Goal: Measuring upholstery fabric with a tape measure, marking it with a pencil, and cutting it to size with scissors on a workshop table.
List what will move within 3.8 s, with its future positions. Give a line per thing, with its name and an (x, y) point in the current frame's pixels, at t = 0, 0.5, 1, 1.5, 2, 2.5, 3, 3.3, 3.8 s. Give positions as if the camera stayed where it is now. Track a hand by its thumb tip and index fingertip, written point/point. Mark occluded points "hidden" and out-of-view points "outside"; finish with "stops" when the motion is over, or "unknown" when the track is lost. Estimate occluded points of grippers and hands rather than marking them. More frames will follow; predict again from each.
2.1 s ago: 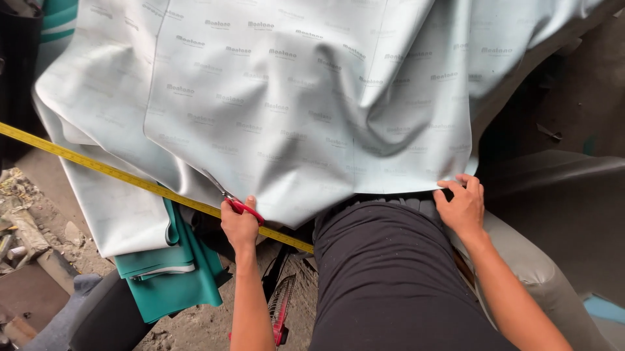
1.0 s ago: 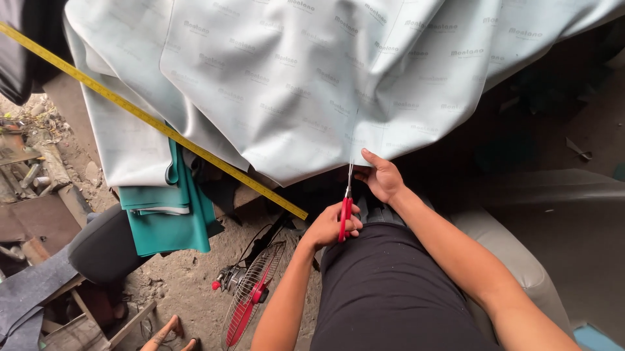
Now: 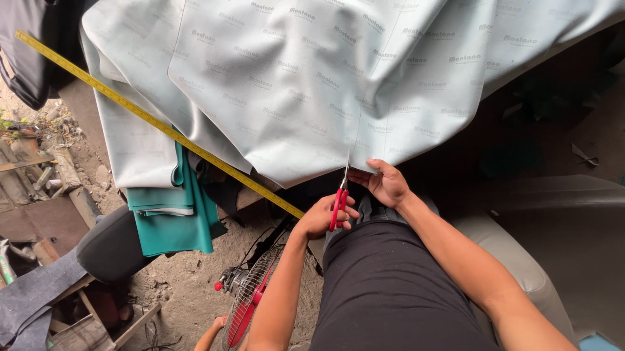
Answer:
red-handled scissors: (343, 190) (343, 192) (342, 193) (343, 187) (346, 179) (349, 172) (349, 172) (344, 191) (397, 173)
large pale grey printed upholstery fabric: (322, 75) (324, 76) (327, 74) (327, 74) (328, 72) (328, 73) (328, 73) (334, 64) (334, 64)
left hand: (347, 219)/(354, 204) (344, 221)/(352, 205) (344, 220)/(350, 207) (347, 207)/(344, 204) (349, 203)/(346, 197) (347, 196)/(342, 190) (350, 197)/(343, 193) (346, 216)/(340, 212) (387, 191)/(390, 178)
right hand: (370, 158)/(354, 162) (370, 159)/(354, 164) (370, 160)/(354, 164) (367, 162)/(356, 166) (366, 163)/(356, 168) (364, 165)/(355, 167) (363, 165)/(357, 172) (375, 169)/(378, 171) (481, 205)/(471, 204)

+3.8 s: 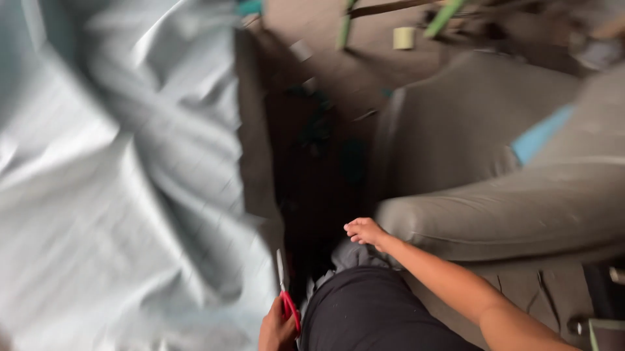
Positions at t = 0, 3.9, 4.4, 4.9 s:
red-handled scissors: (285, 294) outside (415, 19) (423, 90)
left hand: (294, 312)/(291, 299) outside (420, 4)/(419, 20) (417, 77)/(418, 86)

